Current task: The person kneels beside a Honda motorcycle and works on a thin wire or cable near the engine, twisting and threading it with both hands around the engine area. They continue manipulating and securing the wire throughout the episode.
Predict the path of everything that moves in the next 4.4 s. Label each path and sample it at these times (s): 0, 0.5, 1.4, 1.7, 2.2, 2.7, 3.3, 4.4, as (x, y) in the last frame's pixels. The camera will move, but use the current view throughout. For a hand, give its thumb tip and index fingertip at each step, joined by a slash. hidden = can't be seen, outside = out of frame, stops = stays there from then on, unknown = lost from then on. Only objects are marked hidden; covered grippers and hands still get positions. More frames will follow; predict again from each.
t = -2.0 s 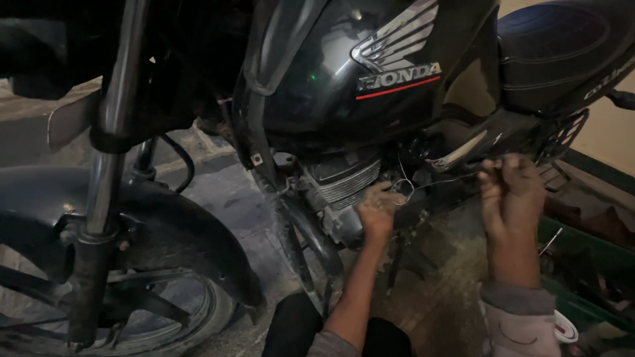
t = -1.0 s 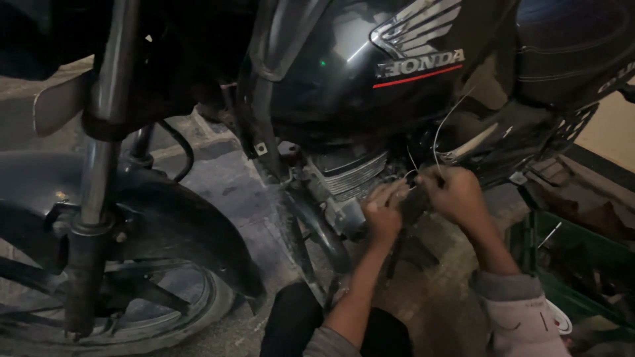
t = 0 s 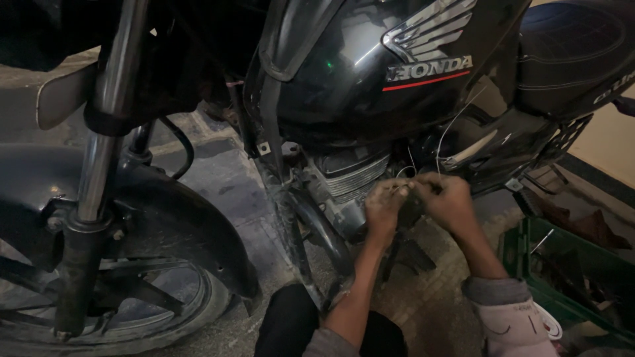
thin silver metal wire: (414, 171) (408, 171) (397, 177) (399, 178) (401, 181) (412, 171) (411, 184) (407, 175)
left hand: (405, 190)/(404, 182) (403, 189)/(405, 184) (387, 194)/(383, 189) (390, 195)/(385, 190) (389, 194)/(383, 189) (403, 196)/(397, 191) (403, 189)/(393, 180) (399, 186)/(397, 180)
right hand: (414, 184)/(416, 180) (412, 179)/(416, 173) (401, 192)/(408, 188) (405, 192)/(410, 181) (387, 230)/(400, 218) (415, 197)/(431, 192) (505, 212)/(489, 205) (416, 195)/(423, 172)

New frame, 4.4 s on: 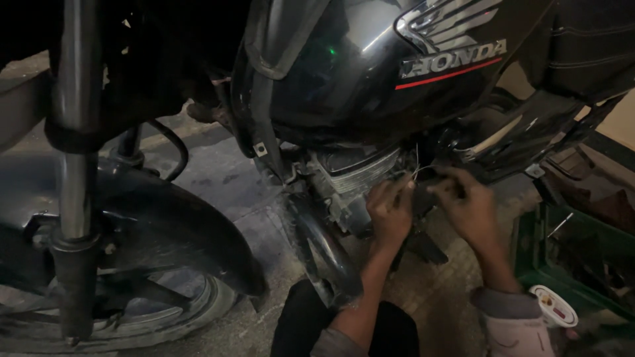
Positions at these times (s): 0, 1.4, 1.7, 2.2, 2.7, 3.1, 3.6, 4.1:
right hand: (429, 192)/(436, 166) (418, 174)/(412, 164) (423, 173)/(419, 159) (424, 181)/(444, 161) (427, 175)/(445, 165) (441, 174)/(446, 164) (430, 179)/(434, 168) (415, 185)/(424, 177)

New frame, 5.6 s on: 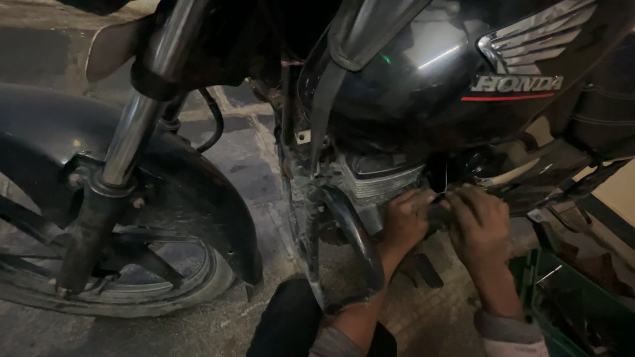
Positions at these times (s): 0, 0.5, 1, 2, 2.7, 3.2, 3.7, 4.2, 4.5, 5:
thin silver metal wire: (443, 192) (441, 196) (438, 192) (443, 180) (443, 186) (439, 186) (443, 186) (442, 179) (438, 187) (442, 188)
left hand: (422, 201)/(433, 192) (420, 198)/(424, 191) (420, 195)/(425, 187) (424, 189)/(426, 187) (422, 195)/(424, 196) (420, 189)/(426, 198) (425, 183)/(425, 178) (426, 188)/(428, 186) stops
right hand: (444, 207)/(449, 194) (481, 246)/(492, 248) (490, 283)/(503, 276) (452, 205)/(483, 176) (452, 199)/(467, 177) (446, 191)/(455, 171) (465, 203)/(474, 198) (443, 188)/(444, 178) (448, 198)/(444, 178) (445, 193)/(442, 183)

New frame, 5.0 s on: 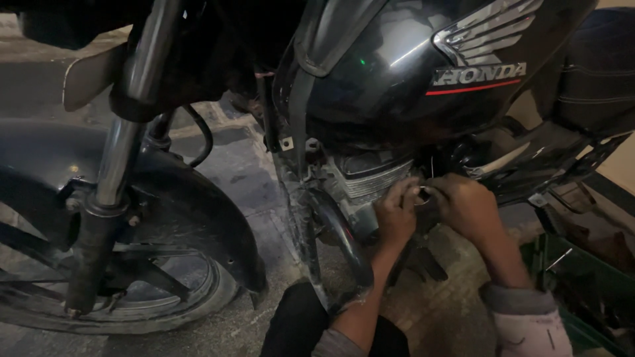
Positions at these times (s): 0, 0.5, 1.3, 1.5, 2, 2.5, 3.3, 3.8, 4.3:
thin silver metal wire: (430, 185) (431, 184) (425, 188) (418, 191) (426, 191) (422, 183) (425, 186) (427, 186) (431, 184)
left hand: (414, 186)/(415, 183) (415, 185)/(418, 186) (410, 190)/(411, 186) (402, 191)/(407, 186) (405, 186)/(406, 184) (402, 184)/(405, 177) (406, 183)/(413, 183) (410, 186)/(419, 192) (419, 189)/(424, 191)
right hand: (432, 190)/(429, 180) (431, 198)/(442, 174) (422, 202)/(431, 205) (408, 230)/(432, 219) (475, 255)/(486, 251) (486, 232)/(500, 225) (439, 193)/(442, 190) (438, 191)/(441, 188) (436, 197)/(441, 194)

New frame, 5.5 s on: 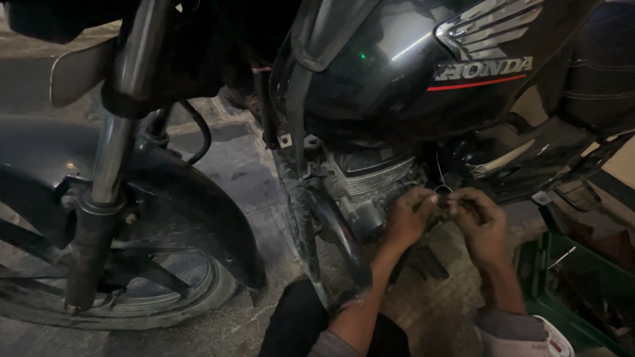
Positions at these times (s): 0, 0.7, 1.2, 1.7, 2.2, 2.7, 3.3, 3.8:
thin silver metal wire: (443, 187) (441, 187) (439, 186) (439, 185) (436, 191) (443, 194) (434, 193) (431, 188)
left hand: (435, 199)/(436, 199) (428, 195)/(431, 194) (428, 196)/(432, 194) (425, 196)/(428, 191) (421, 193)/(423, 191) (425, 196)/(429, 194) (418, 194)/(417, 189) (415, 196)/(414, 193)
right hand: (454, 205)/(452, 198) (441, 212)/(448, 206) (436, 206)/(439, 198) (445, 200)/(440, 197) (455, 239)/(464, 233) (481, 260)/(491, 253) (456, 241)/(463, 233) (475, 216)/(488, 225)

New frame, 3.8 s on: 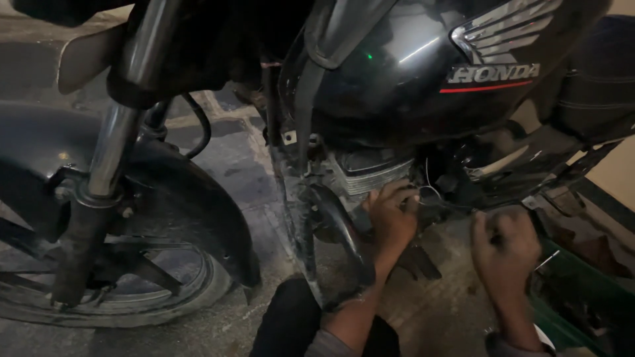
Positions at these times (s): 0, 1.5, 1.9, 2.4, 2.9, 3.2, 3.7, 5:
thin silver metal wire: (432, 190) (441, 196) (442, 191) (437, 192) (444, 192) (451, 191) (450, 193) (444, 195)
left hand: (415, 197)/(414, 195) (428, 201)/(427, 196) (433, 202)/(432, 198) (435, 203)/(430, 199) (448, 202)/(447, 197) (455, 199)/(445, 200) (460, 212)/(440, 187) (422, 348)/(444, 301)
right hand: (475, 217)/(488, 227) (433, 220)/(432, 221) (449, 206)/(444, 200) (448, 210)/(446, 204) (455, 205)/(455, 201) (458, 205)/(457, 204) (452, 205)/(452, 203) (455, 200)/(453, 196)

